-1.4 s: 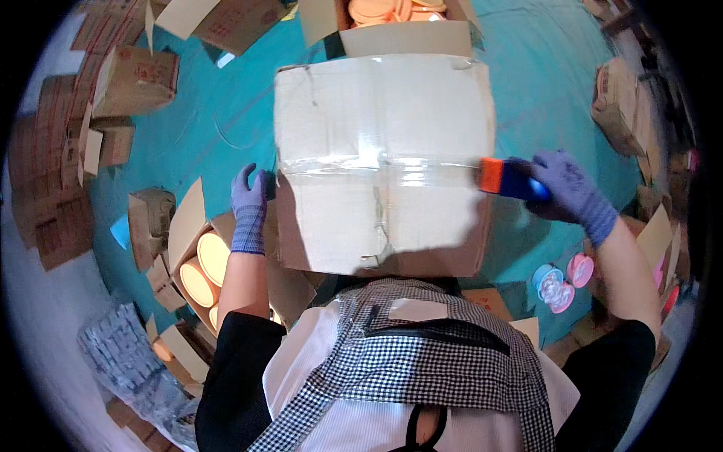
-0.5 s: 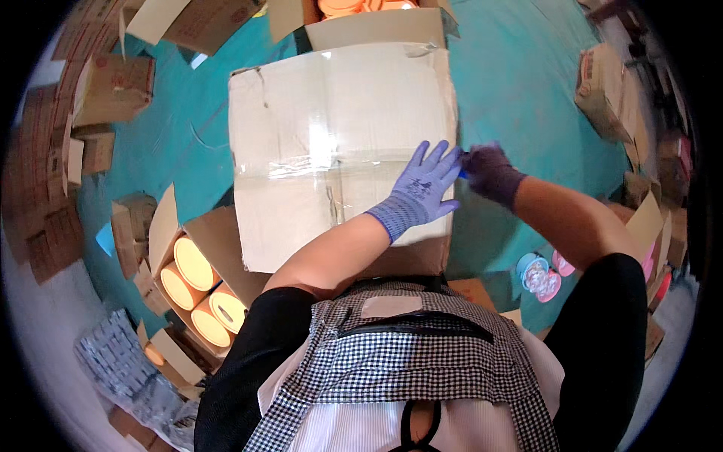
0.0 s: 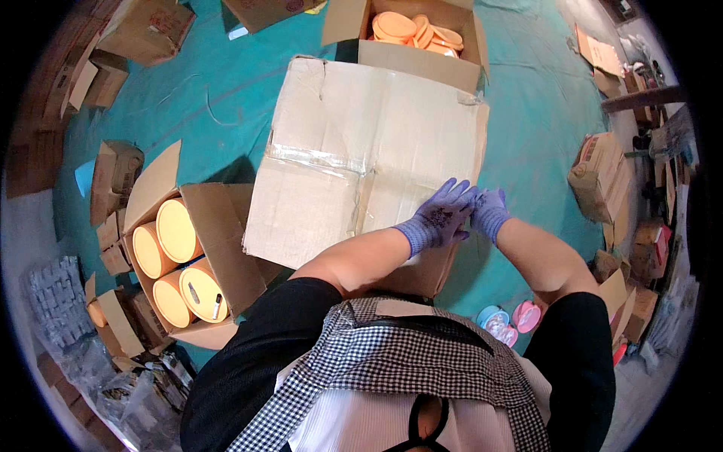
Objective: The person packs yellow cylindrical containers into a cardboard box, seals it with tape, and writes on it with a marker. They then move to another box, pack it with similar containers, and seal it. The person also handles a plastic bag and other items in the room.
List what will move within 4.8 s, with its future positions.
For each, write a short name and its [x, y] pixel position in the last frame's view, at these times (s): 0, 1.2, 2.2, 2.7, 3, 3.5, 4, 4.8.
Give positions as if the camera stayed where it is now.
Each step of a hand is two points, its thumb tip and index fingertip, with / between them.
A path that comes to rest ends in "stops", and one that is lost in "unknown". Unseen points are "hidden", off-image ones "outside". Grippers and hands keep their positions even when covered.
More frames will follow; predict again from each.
blue and orange tape dispenser: hidden [551, 195] [178, 233] stops
black and white marker: [216, 306] [216, 306] [207, 305] [293, 295] [403, 315] [526, 308] [478, 278] [438, 267]
left hand: [465, 234]/[474, 202] [347, 157]/[318, 129] [215, 306]/[216, 303] [280, 307]/[278, 285] [366, 326]/[370, 308] [404, 296]/[386, 299] [393, 254]/[393, 247] [396, 245]/[393, 238]
right hand: [476, 216]/[475, 208] [554, 191]/[559, 177] [180, 261]/[165, 255] [287, 301]/[281, 289] [380, 321]/[373, 305] [519, 303]/[518, 294] [474, 271]/[471, 262] [429, 258]/[427, 251]

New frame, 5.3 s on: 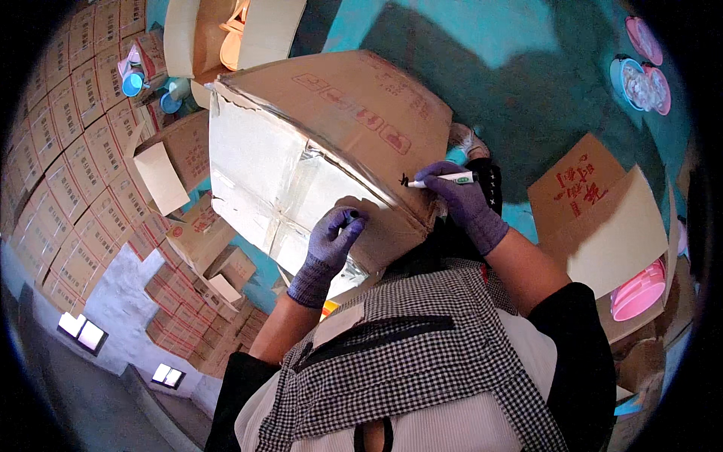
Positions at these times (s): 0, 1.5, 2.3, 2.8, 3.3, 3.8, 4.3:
taped cardboard box: [328, 160] [328, 160] [328, 160] [311, 156] [324, 142] [344, 133] [351, 117]
black and white marker: [443, 180] [295, 321] [373, 310] [374, 313] [375, 317] stops
left hand: [360, 223]/[361, 218] [310, 340]/[299, 321] [384, 311]/[385, 309] [349, 286]/[347, 277] [321, 252]/[329, 237] [387, 247]/[396, 232] [394, 231]/[409, 217]
right hand: [429, 177]/[422, 174] [309, 293]/[317, 281] [338, 288]/[333, 274] [373, 232]/[361, 201] [444, 180]/[443, 144] [442, 31]/[429, 59] outside

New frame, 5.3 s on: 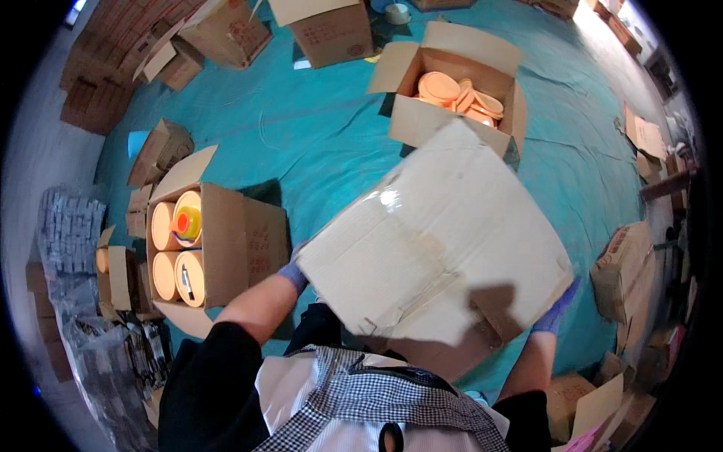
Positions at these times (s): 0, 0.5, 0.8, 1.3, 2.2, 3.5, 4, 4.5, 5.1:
taped cardboard box: [435, 249] [513, 299] [518, 284] [532, 240] stops
blue and orange tape dispenser: [186, 223] [186, 223] [186, 223] [186, 223] [199, 223] [141, 359] [105, 330] [104, 311] [109, 308]
black and white marker: [188, 284] [188, 284] [188, 284] [188, 284] [205, 272] [153, 368] [110, 348] [80, 376] [70, 371]
small silver utility knife: [183, 277] [183, 277] [183, 277] [183, 277] hidden hidden [109, 352] [79, 384] [77, 375]
left hand: [317, 237]/[330, 233] [516, 185]/[517, 193] [461, 243]/[457, 250] [266, 308]/[267, 305] [208, 274]/[208, 273] [154, 370]/[155, 363] [107, 349]/[109, 344] [76, 376]/[79, 378] [70, 368]/[75, 374]
right hand: [574, 278]/[557, 258] [540, 406]/[537, 390] [559, 386]/[556, 385] [403, 168]/[408, 141] [192, 233]/[193, 209] [130, 351]/[137, 349] [101, 329]/[102, 322] [102, 314]/[101, 304] [109, 313]/[107, 303]

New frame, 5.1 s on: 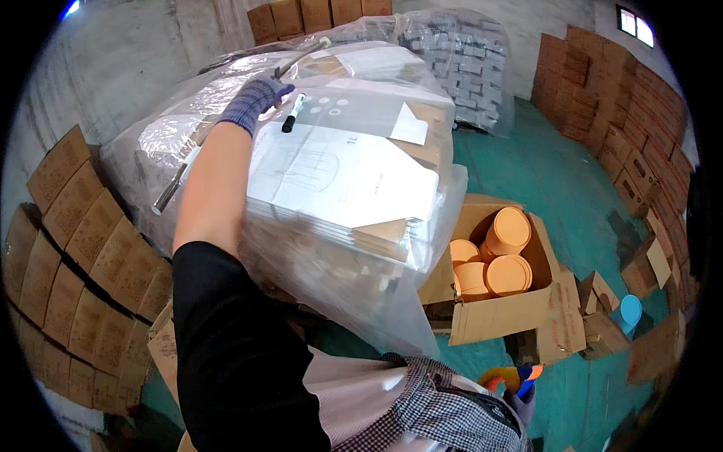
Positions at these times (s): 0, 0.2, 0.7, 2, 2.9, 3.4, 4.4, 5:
blue and orange tape dispenser: [511, 381] [511, 369] [514, 371] outside hidden hidden hidden hidden
small silver utility knife: [280, 142] [290, 132] [309, 114] hidden hidden hidden hidden hidden
left hand: [297, 88]/[277, 102] [323, 97]/[303, 92] [312, 108]/[299, 96] outside outside outside unknown
right hand: [506, 394]/[520, 377] [510, 382]/[523, 364] [511, 385]/[525, 368] outside unknown

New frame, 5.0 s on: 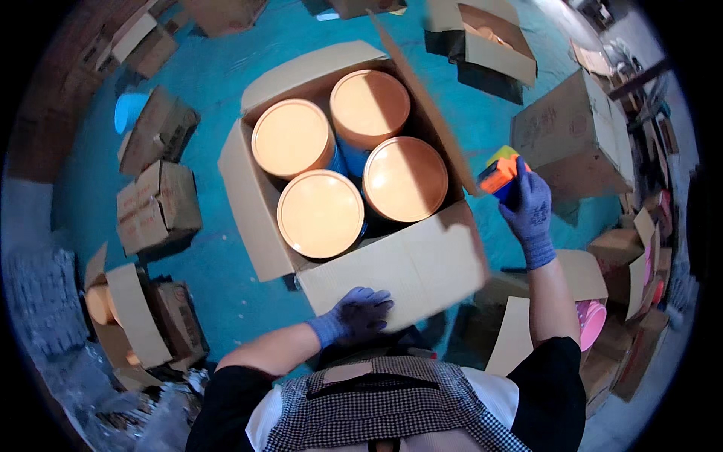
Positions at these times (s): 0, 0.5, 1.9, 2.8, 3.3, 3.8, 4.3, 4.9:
blue and orange tape dispenser: [502, 175] [416, 195] [519, 186] [399, 187] [401, 183] [409, 186] stops
cardboard box of yellow containers: [350, 181] [319, 193] [344, 158] [316, 164] [322, 164] [330, 161] stops
strip of used clear tape: hidden hidden hidden [308, 184] [323, 172] [321, 163] [299, 176] [287, 245]
left hand: [382, 324]/[388, 302] [268, 280]/[271, 271] [303, 232]/[271, 229] [275, 180]/[277, 185] [292, 176]/[293, 172] [289, 164]/[292, 170] [274, 182]/[281, 190] [263, 245]/[268, 248]
right hand: [505, 199]/[517, 157] [429, 213]/[416, 172] [508, 212]/[542, 167] [405, 199]/[400, 161] [402, 195]/[402, 159] [405, 198]/[412, 160] [408, 200]/[415, 161] [411, 196]/[415, 157]

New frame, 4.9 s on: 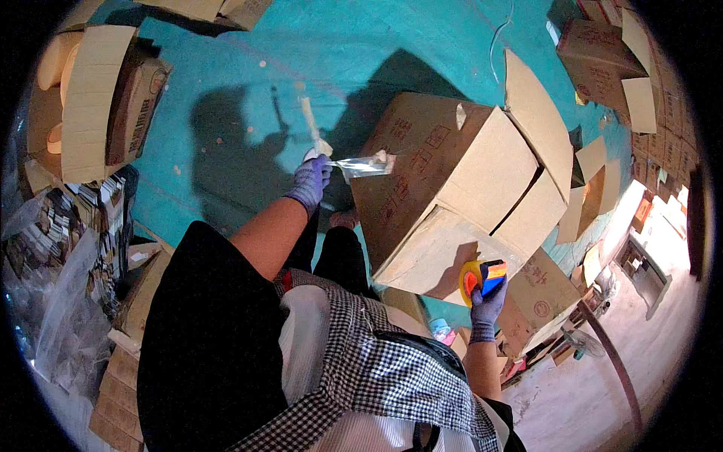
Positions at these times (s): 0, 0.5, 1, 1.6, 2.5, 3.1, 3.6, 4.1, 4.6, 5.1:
blue and orange tape dispenser: [483, 280] [483, 279] [485, 281] [484, 287] [482, 282] [482, 275] [478, 281] [469, 279] stops
cardboard box of yellow containers: [465, 194] [460, 191] [456, 188] [458, 187] [468, 195] [469, 193] [498, 179] [489, 214] [482, 232] [488, 222]
strip of used clear tape: [333, 156] [257, 129] [260, 110] [260, 110] [260, 110] [260, 110] hidden hidden hidden hidden
left hand: [325, 153]/[327, 160] [234, 139]/[230, 136] [336, 173]/[323, 168] [262, 134]/[269, 141] [340, 104]/[342, 95] [245, 124]/[233, 115] [507, 38]/[517, 67] [509, 197]/[523, 180] [509, 174]/[532, 147] [511, 222]/[532, 231]
right hand: [476, 287]/[502, 270] [478, 287]/[502, 268] [478, 287]/[502, 269] [477, 295]/[503, 278] [476, 291]/[501, 275] [474, 284]/[499, 268] [470, 291]/[493, 276] [460, 290]/[487, 281] [457, 282]/[484, 281] [462, 279]/[475, 293]

